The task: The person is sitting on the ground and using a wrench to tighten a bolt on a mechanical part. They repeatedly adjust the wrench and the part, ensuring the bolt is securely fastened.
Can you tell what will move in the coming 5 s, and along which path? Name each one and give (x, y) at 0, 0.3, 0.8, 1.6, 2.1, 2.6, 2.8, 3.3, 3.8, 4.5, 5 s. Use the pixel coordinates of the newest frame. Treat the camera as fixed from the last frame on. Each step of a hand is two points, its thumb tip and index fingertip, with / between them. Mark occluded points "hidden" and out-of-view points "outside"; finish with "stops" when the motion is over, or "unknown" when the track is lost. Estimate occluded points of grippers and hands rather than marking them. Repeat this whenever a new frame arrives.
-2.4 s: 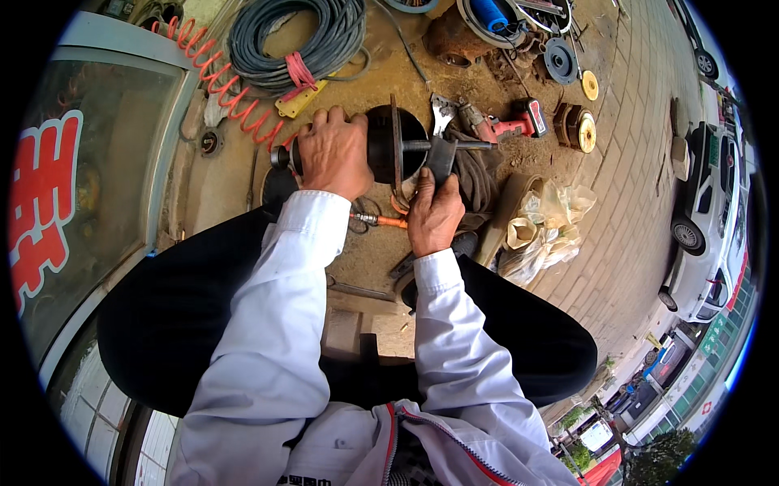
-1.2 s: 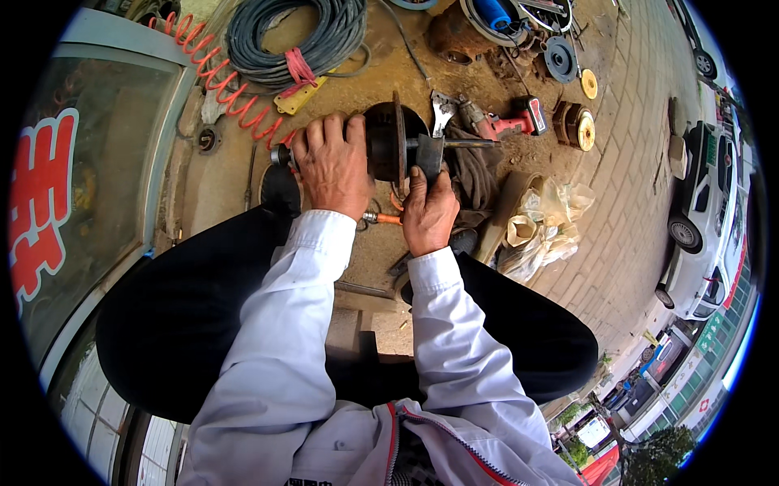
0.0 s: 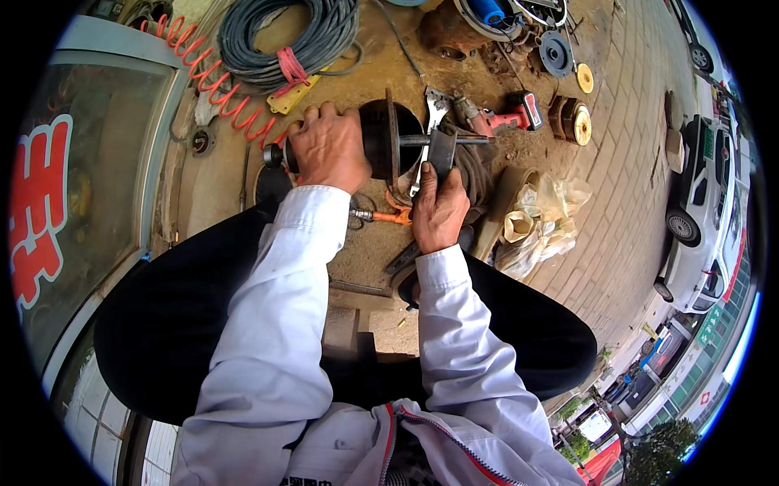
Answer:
flat gray metal file: (441, 156) (434, 157) (438, 156) (436, 157) (441, 155) (419, 156) (419, 155) (442, 155) (440, 154) (421, 154) (419, 155)

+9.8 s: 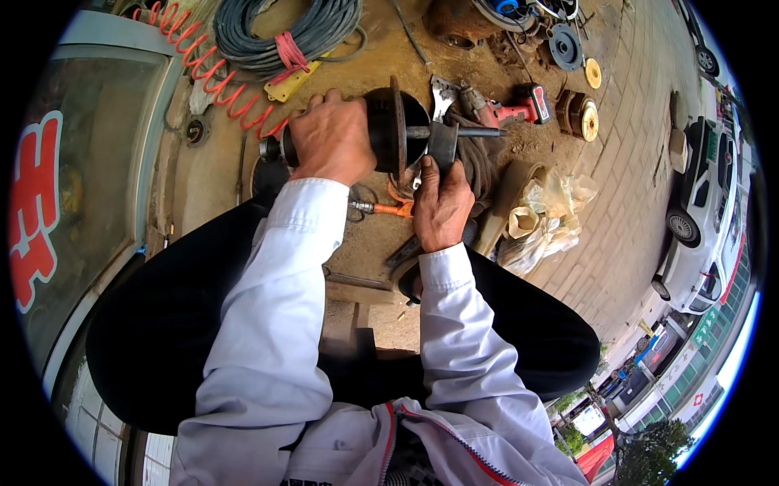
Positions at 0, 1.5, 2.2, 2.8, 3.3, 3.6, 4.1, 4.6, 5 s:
flat gray metal file: (442, 147) (434, 146) (440, 146) (420, 146) (425, 146) (435, 146) (445, 146) (437, 147) (443, 147)
left hand: (352, 146)/(355, 121) (350, 146)/(353, 114) (356, 155)/(354, 107) (353, 145)/(356, 120) (358, 151)/(356, 101) (351, 145)/(353, 114) (355, 154)/(348, 116) (354, 157)/(349, 120) (354, 151)/(357, 107)

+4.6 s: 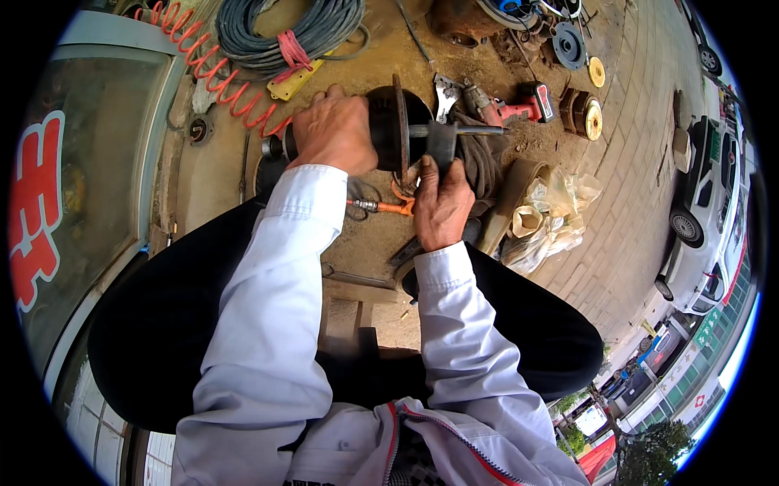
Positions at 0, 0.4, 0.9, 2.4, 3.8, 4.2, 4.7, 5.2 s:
flat gray metal file: (441, 145) (448, 145) (435, 144) (440, 144) (381, 234) stops
dark brown rag: (481, 162) (481, 162) (481, 162) (481, 162) (488, 163) (524, 168) (451, 114) (489, 112)
left hand: (358, 155)/(352, 118) (357, 149)/(360, 104) (358, 137)/(360, 114) (354, 138)/(361, 106) (350, 132)/(354, 110) (358, 138)/(358, 107) (360, 136)/(363, 110) (352, 141)/(351, 118)
right hand: (430, 157)/(435, 168) (427, 157)/(434, 168) (425, 158)/(432, 169) (424, 156)/(431, 170) (522, 155)/(517, 157) (579, 156)/(564, 138) (457, 150)/(457, 133) (412, 140)/(409, 121)

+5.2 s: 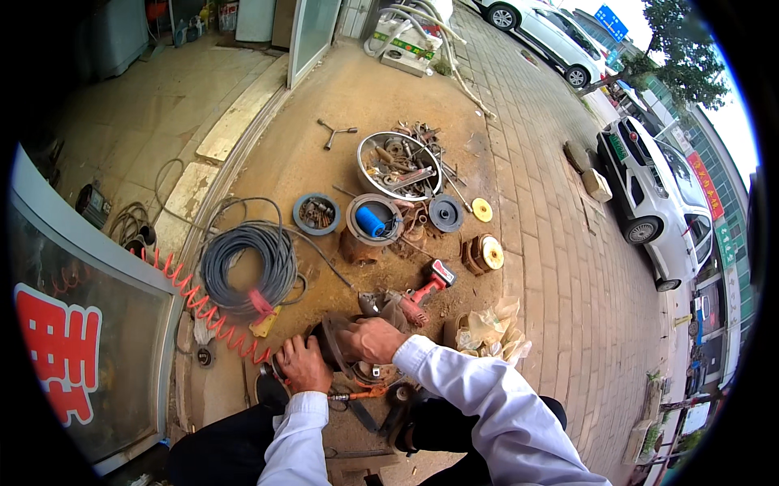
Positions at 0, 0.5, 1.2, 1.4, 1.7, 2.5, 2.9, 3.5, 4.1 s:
dark brown rag: (387, 312) (387, 317) (387, 326) (361, 349) (384, 316) (390, 307) (402, 317) (406, 318) (441, 307)
right hand: (354, 346)/(349, 334) (350, 350)/(349, 340) (345, 351)/(344, 340) (349, 364)/(339, 355) (342, 346)/(343, 339) (359, 342)/(353, 332) (357, 340)/(358, 334) (413, 328)/(409, 315) (368, 347)/(364, 329)

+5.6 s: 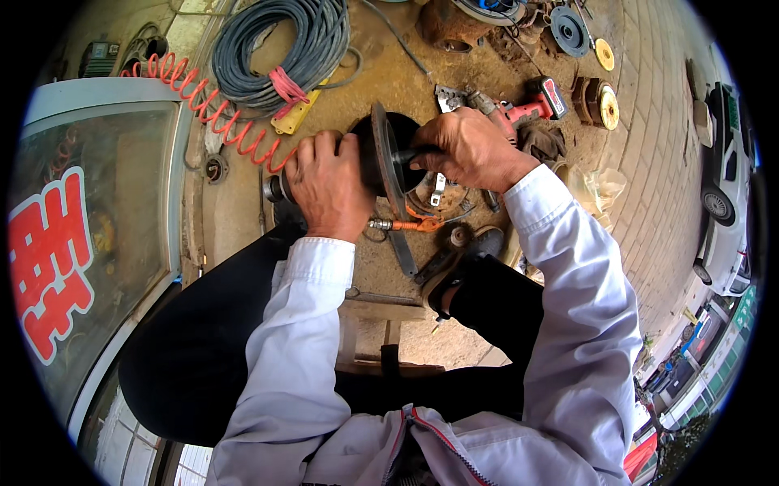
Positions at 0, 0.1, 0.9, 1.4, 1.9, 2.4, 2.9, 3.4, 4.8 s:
left hand: (350, 170)/(351, 139) (352, 178)/(350, 139) (338, 185)/(331, 145) (338, 172)/(343, 130) (339, 173)/(344, 129) (344, 173)/(346, 127) (344, 179)/(348, 126) stops
right hand: (421, 165)/(417, 151) (423, 166)/(420, 151) (437, 164)/(433, 151) (448, 176)/(442, 160) (437, 176)/(428, 166) (432, 174)/(430, 167) (433, 161)/(428, 167) (438, 176)/(433, 158) (431, 167)/(426, 157)

